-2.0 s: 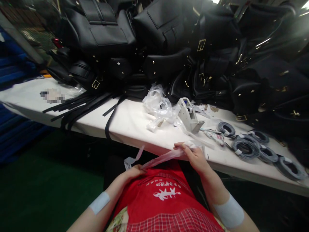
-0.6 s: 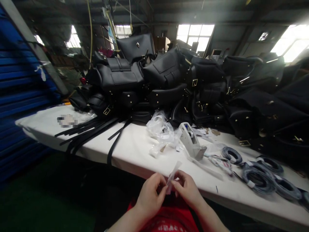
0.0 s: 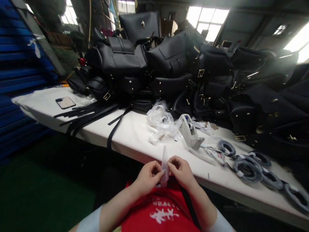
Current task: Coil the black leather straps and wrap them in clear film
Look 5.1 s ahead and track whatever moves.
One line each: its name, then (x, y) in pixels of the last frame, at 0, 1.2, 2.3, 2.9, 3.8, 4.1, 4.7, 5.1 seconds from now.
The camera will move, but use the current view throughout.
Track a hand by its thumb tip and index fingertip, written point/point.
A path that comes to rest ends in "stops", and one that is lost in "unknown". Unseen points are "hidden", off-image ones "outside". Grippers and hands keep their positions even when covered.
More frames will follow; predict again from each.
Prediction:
clear plastic film sleeve: (165, 168) (140, 171) (126, 164) (151, 171) (156, 180) (155, 179) (150, 171) (150, 169)
pink thread snips: (216, 154) (216, 154) (212, 150) (219, 150) (171, 176) (171, 168) (163, 168) (162, 172)
left hand: (165, 173)/(161, 175) (143, 161)/(144, 164) (132, 158)/(130, 158) (158, 169)/(154, 174) (163, 181)/(162, 182) (161, 175)/(160, 176) (156, 170)/(154, 175) (156, 165)/(153, 171)
right hand: (168, 165)/(169, 168) (149, 171)/(150, 174) (214, 151)/(213, 151) (221, 152)/(222, 151) (176, 180)/(171, 174) (179, 168)/(180, 170) (167, 170)/(162, 175) (164, 171)/(161, 183)

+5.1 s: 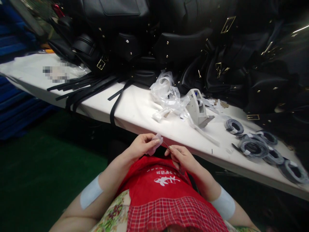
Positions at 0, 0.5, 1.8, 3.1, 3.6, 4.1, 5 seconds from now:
clear plastic film sleeve: (155, 144) (155, 143) (160, 147) (123, 140) (123, 138) (133, 142) (154, 151)
black leather strap: (113, 108) (113, 108) (113, 108) (113, 108) (113, 108) (147, 130) (197, 111)
pink thread snips: (168, 148) (168, 148) (172, 157) (225, 125) (220, 125) stops
left hand: (162, 141)/(158, 146) (161, 140)/(158, 144) (166, 146)/(163, 151) (119, 125)/(117, 126) (126, 126)/(126, 128) (165, 180)/(163, 180) (158, 153)/(158, 153)
right hand: (169, 146)/(166, 156) (169, 146)/(165, 155) (168, 145)/(166, 154) (217, 122)/(216, 121) (183, 138)/(189, 147) (160, 148)/(147, 150) (196, 125)/(184, 127)

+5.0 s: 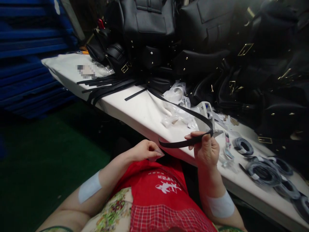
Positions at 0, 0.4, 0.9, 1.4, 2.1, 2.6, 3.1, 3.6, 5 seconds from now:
clear plastic film sleeve: (159, 153) (157, 150) (160, 156) (161, 152) (155, 158) (150, 163) (163, 153) (165, 154) (145, 150)
black leather strap: (208, 122) (209, 123) (203, 123) (206, 132) (187, 127) (178, 125) (224, 123) (221, 113) (179, 105)
left hand: (163, 156)/(162, 156) (160, 154)/(160, 154) (163, 159)/(165, 159) (164, 156)/(164, 156) (169, 146)/(163, 155) (163, 138)/(160, 148) (165, 149)/(168, 155) (167, 146)/(162, 157) (159, 114)/(159, 129)
right hand: (205, 135)/(192, 135) (214, 133)/(200, 134) (197, 133)/(190, 130) (189, 140)/(182, 140) (169, 139)/(160, 140) (168, 128)/(158, 129) (208, 140)/(183, 141) (210, 131)/(198, 124) (202, 59)/(179, 75)

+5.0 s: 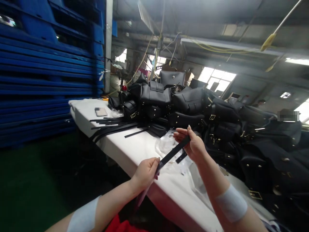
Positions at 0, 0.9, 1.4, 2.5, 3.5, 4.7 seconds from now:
clear plastic film sleeve: (145, 192) (162, 158) (173, 160) outside outside outside
black leather strap: (175, 151) (211, 103) (181, 147) outside outside (232, 229)
left hand: (161, 156)/(159, 170) (198, 105)/(191, 120) (211, 99)/(200, 116) outside (185, 198)/(175, 203) (227, 194)/(235, 203)
right hand: (187, 126)/(175, 131) (243, 60)/(211, 76) (214, 90)/(191, 97) outside outside outside

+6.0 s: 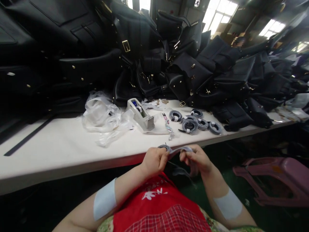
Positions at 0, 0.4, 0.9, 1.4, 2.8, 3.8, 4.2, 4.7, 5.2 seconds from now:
clear plastic film sleeve: (180, 151) (165, 152) (168, 152) (162, 140) (160, 149) (136, 188) (131, 189) (133, 184) (136, 182)
black leather strap: (175, 151) (164, 146) (168, 152) (161, 138) (160, 149) (136, 188) (131, 189) (133, 184) (136, 182)
small white paper strip: hidden hidden hidden hidden hidden hidden (128, 130) (138, 143) (140, 172)
left hand: (169, 151)/(166, 160) (157, 129)/(167, 141) (167, 140)/(171, 160) (168, 143)/(165, 146) (160, 140)/(160, 143) (137, 170)/(137, 176) (131, 171)/(133, 176) (130, 166)/(136, 170) (131, 162)/(139, 168)
right hand: (182, 153)/(178, 158) (159, 175)/(152, 178) (177, 145)/(174, 142) (166, 163)/(161, 169) (161, 152)/(161, 151) (131, 140)/(132, 140) (136, 130)/(135, 133) (147, 147)/(144, 144) (145, 173)/(144, 174)

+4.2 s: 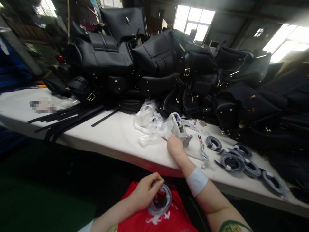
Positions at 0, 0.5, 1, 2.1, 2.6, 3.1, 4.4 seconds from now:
clear plastic film sleeve: (160, 199) (161, 195) (164, 194) (167, 201) (170, 204) (170, 204) (165, 175)
black leather strap: (160, 199) (161, 195) (164, 194) (167, 201) (170, 204) (170, 204) (165, 176)
small white paper strip: (165, 139) (175, 157) (173, 187) (171, 185) (172, 188) (173, 190) (169, 172)
left hand: (164, 181)/(162, 187) (163, 175)/(165, 182) (164, 172)/(167, 181) (172, 188)/(173, 191) (173, 186)/(171, 197) (179, 189)/(172, 184) (173, 170)/(170, 170)
right hand: (171, 142)/(169, 144) (183, 164)/(180, 159) (178, 191)/(177, 192) (169, 182)/(173, 186) (170, 185)/(169, 187) (175, 185)/(171, 188) (177, 180)/(169, 167)

